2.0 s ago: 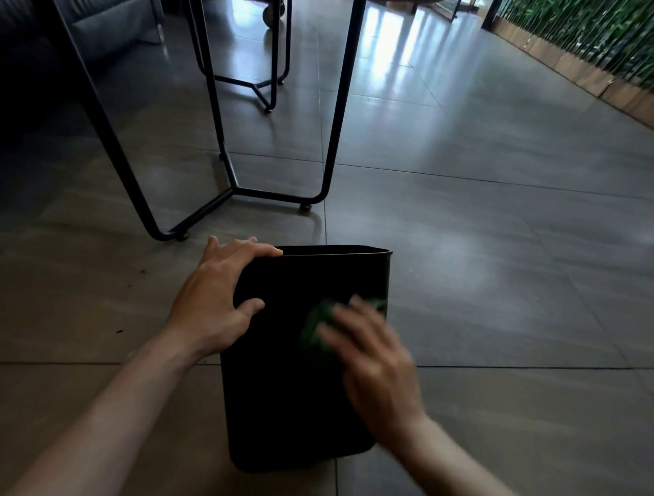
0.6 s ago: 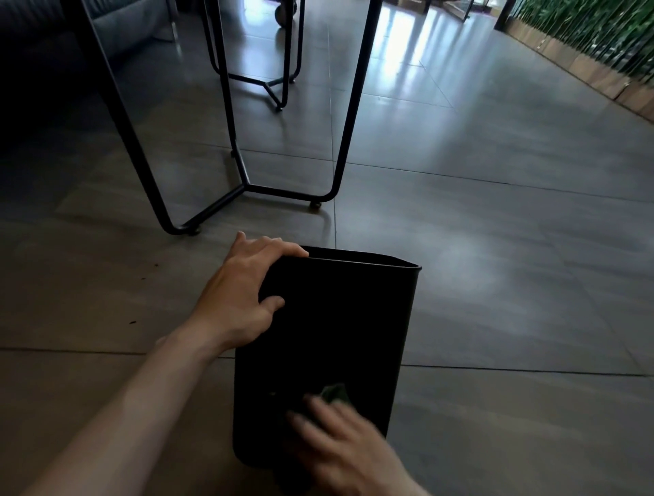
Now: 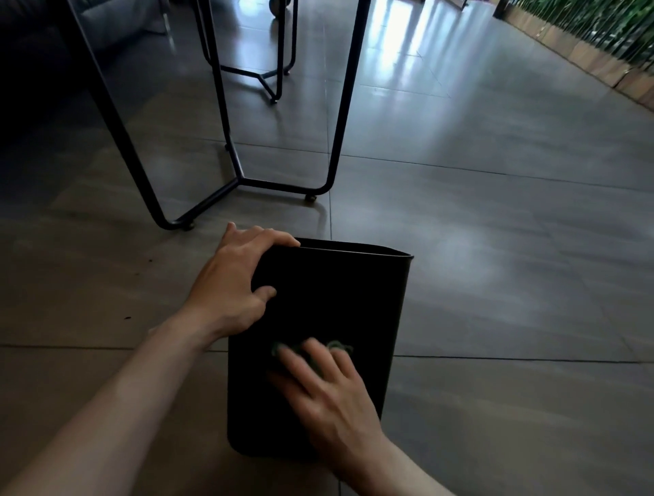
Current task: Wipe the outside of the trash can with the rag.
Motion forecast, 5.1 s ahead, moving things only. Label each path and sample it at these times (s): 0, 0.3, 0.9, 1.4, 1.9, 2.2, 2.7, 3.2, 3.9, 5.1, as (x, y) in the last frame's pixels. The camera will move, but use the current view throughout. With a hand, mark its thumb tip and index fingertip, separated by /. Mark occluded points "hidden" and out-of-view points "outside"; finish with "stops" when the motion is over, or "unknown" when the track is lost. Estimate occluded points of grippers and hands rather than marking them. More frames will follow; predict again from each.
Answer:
black trash can: (313, 348) (314, 353) (306, 350) (279, 357) (306, 361) (300, 359) (284, 358) (284, 360) (285, 358) (285, 366)
green rag: (307, 353) (305, 409) (402, 356) (426, 301) (406, 293) (394, 277) (309, 296) (309, 274) (336, 325) (305, 272)
left hand: (270, 289)/(295, 243) (273, 294)/(300, 248) (264, 288)/(286, 243) (222, 285)/(222, 267) (223, 252)/(236, 231) (298, 298)/(305, 224) (266, 279)/(268, 222) (271, 277)/(274, 223) (270, 273)/(274, 224) (270, 265)/(278, 230)
right hand: (288, 392)/(271, 373) (268, 449)/(254, 445) (412, 372)/(405, 347) (400, 309)/(383, 253) (369, 279)/(379, 274) (354, 252)/(376, 259) (268, 341)/(283, 286) (299, 309)/(284, 273) (297, 386)/(270, 364) (307, 269)/(334, 243)

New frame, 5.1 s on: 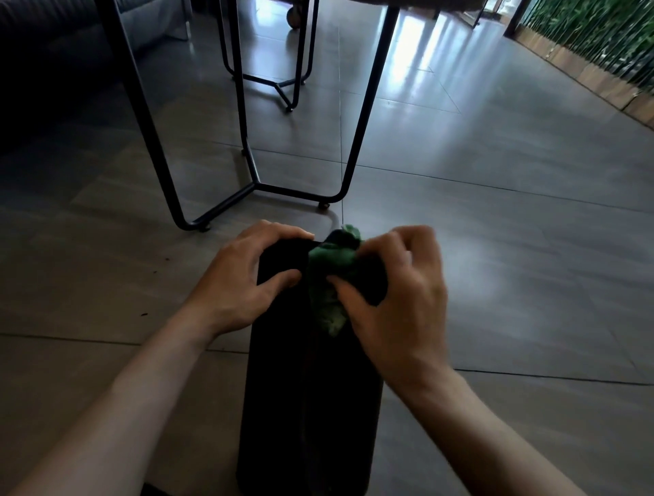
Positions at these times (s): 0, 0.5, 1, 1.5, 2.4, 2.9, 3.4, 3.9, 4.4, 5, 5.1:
black trash can: (314, 368) (319, 368) (323, 369) (337, 347) (340, 341) (342, 336) (343, 337) (344, 336) (346, 342) (338, 346) (332, 350)
green rag: (337, 278) (340, 454) (353, 455) (367, 312) (380, 269) (375, 298) (369, 291) (373, 288) (377, 265) (463, 381) (481, 358)
left hand: (302, 270)/(310, 236) (302, 279)/(314, 239) (303, 281)/(316, 242) (312, 269)/(324, 231) (312, 264)/(324, 228) (311, 264)/(322, 227) (313, 262)/(321, 225) (310, 264)/(320, 226) (310, 268)/(319, 231) (299, 274)/(311, 237) (296, 278)/(306, 244)
right hand: (338, 276)/(366, 251) (307, 477)/(276, 476) (320, 442)/(278, 434) (330, 356)/(312, 328) (366, 298)/(358, 265) (354, 329)/(336, 306) (358, 318)/(342, 294) (376, 310)/(359, 284) (382, 291)/(376, 255) (463, 350)/(455, 344) (485, 311)/(471, 321)

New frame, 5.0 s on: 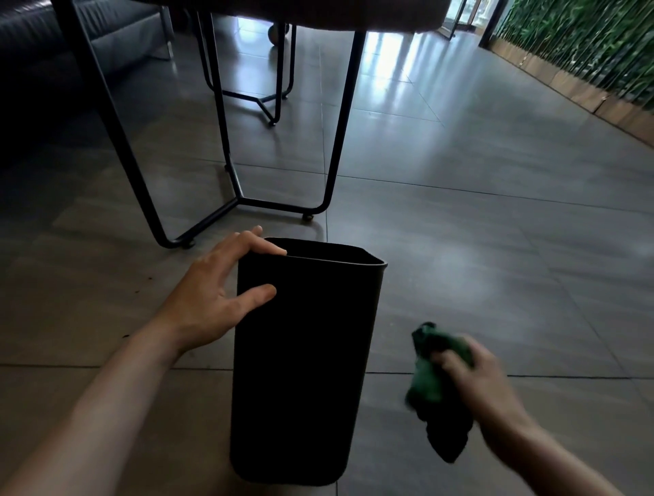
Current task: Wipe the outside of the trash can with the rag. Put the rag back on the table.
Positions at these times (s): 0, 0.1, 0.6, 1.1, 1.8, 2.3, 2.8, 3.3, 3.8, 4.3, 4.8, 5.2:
black trash can: (302, 360) (297, 364) (277, 365) (263, 352) (316, 308) (318, 314) (315, 318) stops
green rag: (439, 387) (456, 362) (418, 314) (396, 329) (434, 335) (438, 344) (451, 286) (344, 261) (377, 266) (434, 164) outside hidden
left hand: (271, 290)/(280, 253) (268, 293)/(275, 260) (214, 318)/(223, 284) (186, 252)/(188, 239) (234, 247)/(238, 239) (239, 265)/(247, 250) (285, 253)/(261, 212) (323, 274)/(329, 240) (364, 285)/(360, 240) (342, 167)/(410, 112) outside unknown
right hand: (439, 355)/(431, 350) (458, 316)/(445, 326) (405, 281)/(400, 285) (371, 294)/(369, 302) (411, 297)/(411, 299) (411, 307)/(413, 307) (436, 237)/(457, 246) (392, 213)/(369, 235) (397, 292)/(387, 251) (486, 186)/(499, 146) outside unknown

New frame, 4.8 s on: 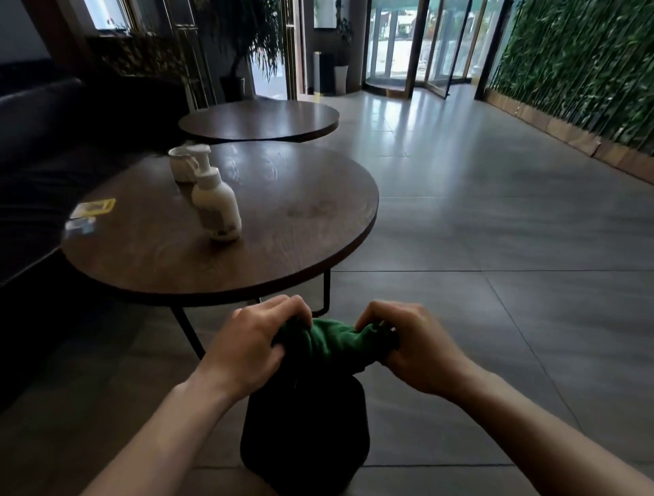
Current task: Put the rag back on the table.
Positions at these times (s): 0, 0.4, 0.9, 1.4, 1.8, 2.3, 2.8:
green rag: (332, 345) (354, 220) outside (319, 62) (289, 105) (319, 151) (322, 186)
left hand: (276, 345)/(309, 322) (239, 210)/(312, 164) outside (217, 30)/(279, 4) (230, 98)/(266, 80) (286, 150)/(303, 136) (321, 201)/(315, 178)
right hand: (367, 351)/(358, 333) (410, 230)/(404, 207) (553, 32)/(517, 13) (385, 70)/(370, 64) (332, 110)/(328, 104) (347, 152)/(342, 148) (340, 205)/(327, 180)

